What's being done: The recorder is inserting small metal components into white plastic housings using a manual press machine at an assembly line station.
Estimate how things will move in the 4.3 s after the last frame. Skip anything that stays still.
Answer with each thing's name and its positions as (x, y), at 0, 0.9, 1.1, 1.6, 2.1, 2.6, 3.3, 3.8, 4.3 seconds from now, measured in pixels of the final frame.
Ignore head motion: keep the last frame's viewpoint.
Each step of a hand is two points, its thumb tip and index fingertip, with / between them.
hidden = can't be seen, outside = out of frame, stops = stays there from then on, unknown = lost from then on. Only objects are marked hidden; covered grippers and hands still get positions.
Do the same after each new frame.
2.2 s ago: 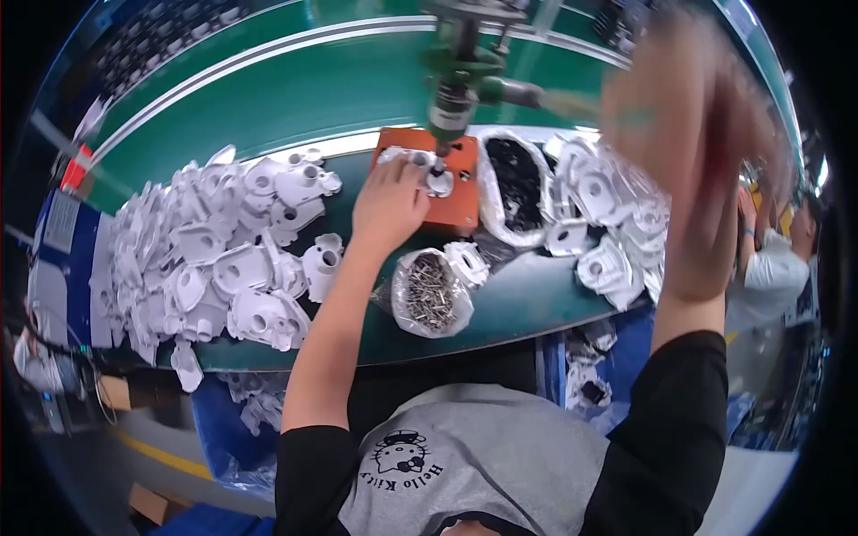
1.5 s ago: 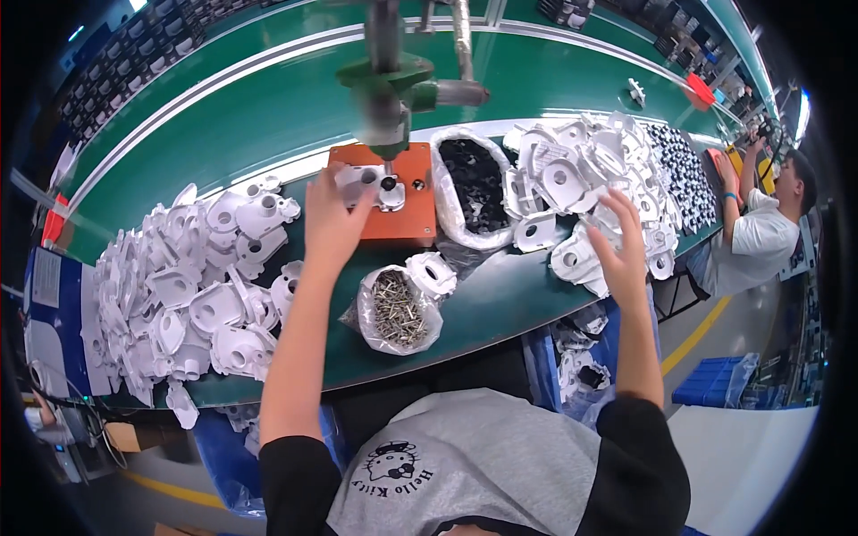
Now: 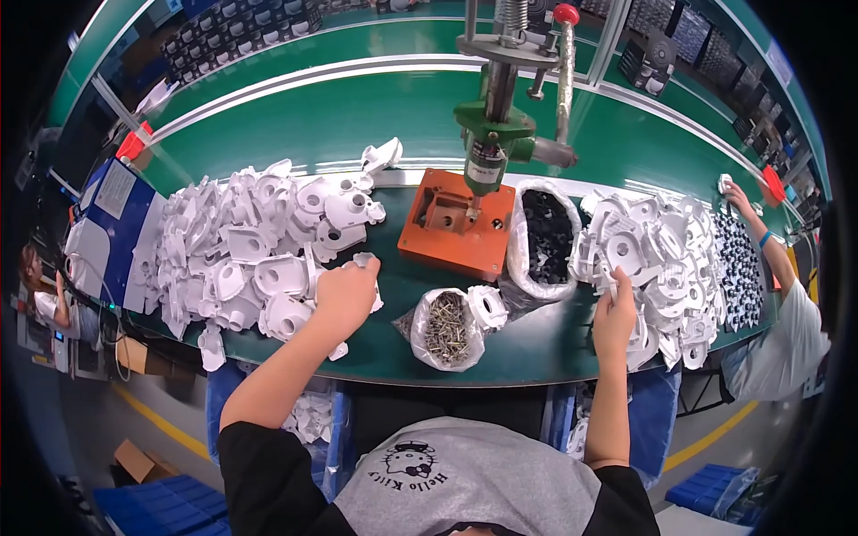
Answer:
white plastic housing with tube socket: (365, 279) (387, 120) (390, 110) (479, 325) (490, 333) (501, 327) (456, 216) stops
white plastic plate with round hole: (606, 284) (596, 300) (578, 306) (499, 336) (498, 346) (504, 324) (458, 223) (462, 225) (467, 225)
left hand: (370, 289)/(365, 272) (384, 117)/(371, 119) (379, 109)/(375, 109) (468, 329)/(469, 315) (480, 328)/(484, 318) (489, 345)/(491, 312) (431, 225)/(435, 218) (445, 232)/(443, 224) (455, 230)/(455, 220)
right hand: (612, 291)/(618, 267) (612, 304)/(613, 294) (598, 305)/(598, 296) (502, 308)/(510, 304) (485, 331)/(501, 287) (492, 320)/(508, 289) (524, 264)/(530, 260) (525, 264)/(531, 259) (528, 233)/(526, 221)

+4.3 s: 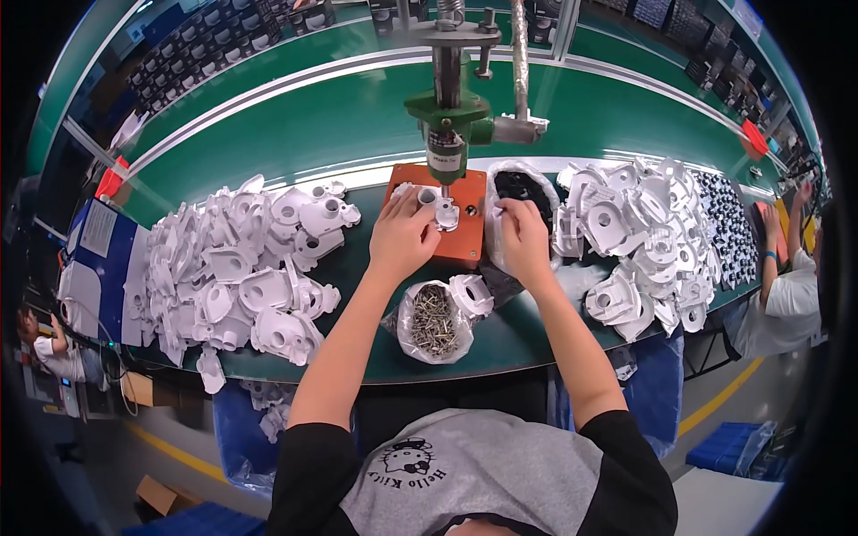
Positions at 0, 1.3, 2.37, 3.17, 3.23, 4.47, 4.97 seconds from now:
metal press lever with red knob: (520, 54) (520, 54) (520, 54) (520, 54) (520, 54) (495, 218) (551, 57)
white plastic housing with tube socket: (428, 206) (418, 214) (412, 215) (409, 213) (410, 213) (377, 217) (421, 210)
white plastic plate with round hole: (441, 216) (431, 223) (426, 224) (423, 224) (424, 224) (393, 227) (436, 221)
small black cap: (499, 206) (446, 205) (444, 204) (444, 205) (444, 205) (426, 211) (455, 204)
right hand: (504, 216)/(501, 203) (432, 329)/(434, 321) (465, 213)/(468, 209) (454, 201)/(458, 198) (452, 201)/(456, 198) (517, 351)/(525, 307) outside

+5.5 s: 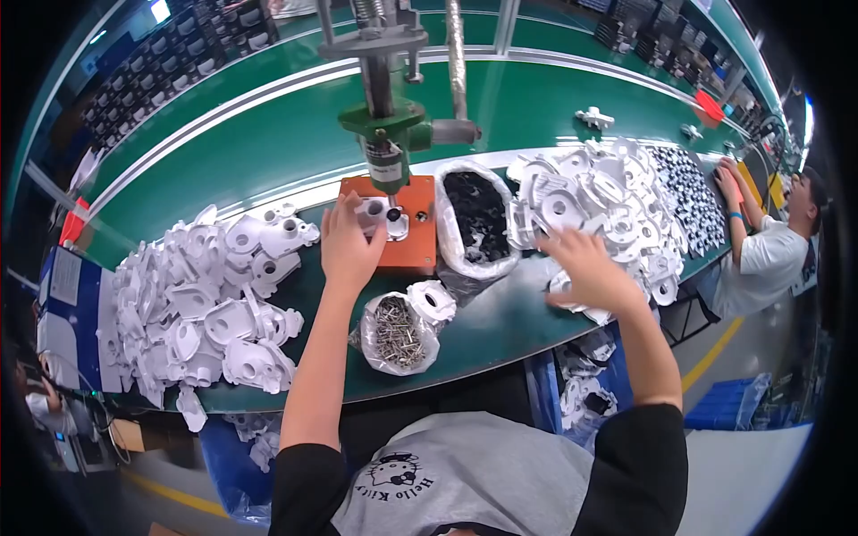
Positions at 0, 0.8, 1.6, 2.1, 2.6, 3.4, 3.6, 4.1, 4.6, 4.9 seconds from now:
white plastic housing with tube socket: (379, 217) (363, 181) (348, 143) stops
white plastic plate with round hole: (389, 225) (368, 189) (349, 144) stops
white plastic housing with tube socket: (287, 234) hidden (295, 232) (417, 306) (448, 332) (390, 219) (393, 209) (386, 210) (384, 215) (381, 215)
white plastic plate with round hole: (568, 288) (566, 283) (566, 333) (462, 318) (470, 331) (401, 224) (402, 212) (399, 215) (397, 224) (394, 224)
small black cap: hidden hidden hidden hidden hidden hidden hidden hidden (479, 252) (445, 209)
left hand: (382, 224)/(363, 201) (364, 189)/(339, 182) (296, 228)/(294, 216) (395, 306)/(391, 285) (434, 358)/(417, 312) (374, 244)/(375, 230) (376, 232)/(376, 219) (374, 232)/(375, 221) (379, 239)/(378, 228) (387, 235)/(381, 225)
right hand: (551, 291)/(539, 234) (563, 302)/(545, 276) (558, 359)/(546, 318) (457, 357)/(453, 290) (442, 367)/(453, 285) (482, 262)/(473, 252) (481, 262)/(474, 253) (480, 262)/(477, 254) (482, 253)/(484, 247) (448, 217)/(449, 211)

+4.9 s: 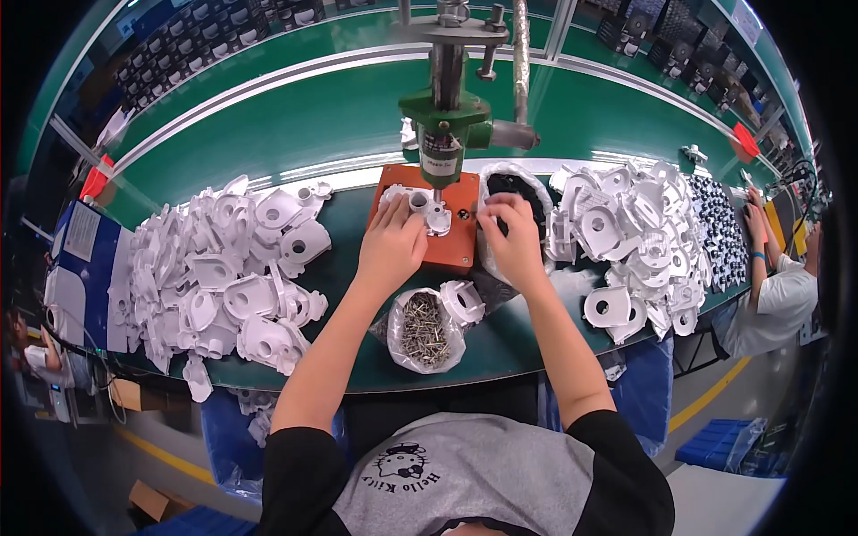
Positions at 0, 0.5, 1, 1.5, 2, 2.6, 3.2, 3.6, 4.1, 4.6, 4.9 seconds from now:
small black cap: (483, 210) (444, 205) stops
right hand: (485, 219)/(486, 213) (452, 198)/(452, 194) (443, 207)/(445, 199) (457, 259)/(458, 251) (442, 309)/(438, 298) (441, 306)/(442, 297) (439, 304)/(440, 294) (436, 300)/(440, 293) (437, 301)/(438, 293) (461, 215)/(461, 211) (455, 200)/(454, 197)

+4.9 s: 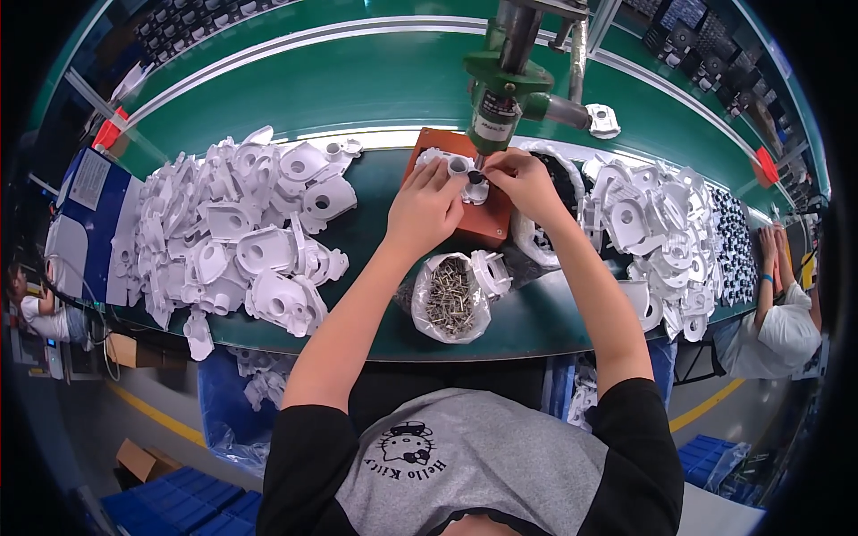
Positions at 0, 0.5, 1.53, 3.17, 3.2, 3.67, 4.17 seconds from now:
metal press lever with red knob: (579, 40) (579, 40) (579, 40) (604, 45) (599, 46) (580, 216) (640, 71)
white plastic housing with tube socket: (456, 174) (454, 176) (454, 175) (454, 176) (450, 177) (478, 174) (492, 178)
white plastic plate with round hole: (472, 189) (471, 192) (472, 192) (469, 191) (467, 191) (492, 190) (505, 193)
right hand: (490, 171)/(489, 169) (486, 171)/(486, 170) (479, 172)/(484, 166) outside outside (506, 372)/(536, 348) (729, 24)/outside

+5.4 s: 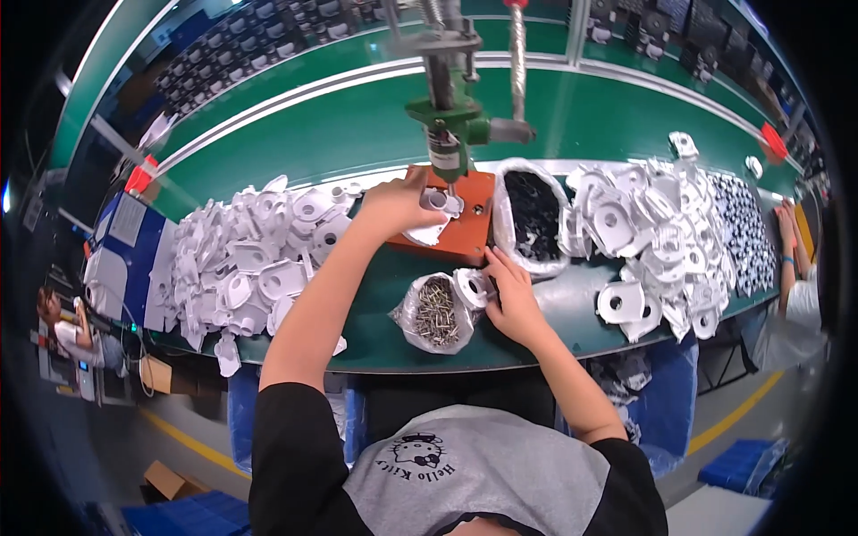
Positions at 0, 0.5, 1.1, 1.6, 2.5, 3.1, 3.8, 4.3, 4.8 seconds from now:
white plastic housing with tube socket: (432, 212) (328, 152) (326, 159) (326, 159) (326, 159) (326, 159) (326, 159) (326, 159) hidden
white plastic plate with round hole: (430, 225) (330, 154) (328, 160) (328, 160) (328, 160) (328, 160) (328, 160) (328, 160) hidden
white plastic housing with tube socket: (331, 237) (331, 237) (339, 229) (374, 249) (424, 294) (431, 326) (444, 320) (448, 299) (423, 223)
white plastic plate with round hole: (473, 287) (472, 290) (471, 292) (470, 295) (490, 291) (470, 319) (464, 321) (464, 301) (432, 227)
left hand: (439, 220)/(418, 176) (351, 183)/(342, 169) (339, 251)/(329, 213) (391, 273)/(364, 232) (418, 316)/(403, 262) (447, 354)/(437, 284) (461, 338)/(444, 288) (454, 313)/(451, 287) (412, 243)/(412, 230)
right hand: (493, 299)/(485, 273) (484, 314)/(480, 284) (476, 319)/(472, 277) (471, 320)/(469, 281) (485, 322)/(490, 265) (466, 354)/(468, 294) (458, 352)/(468, 297) (459, 335)/(484, 262) (523, 255)/(521, 244)

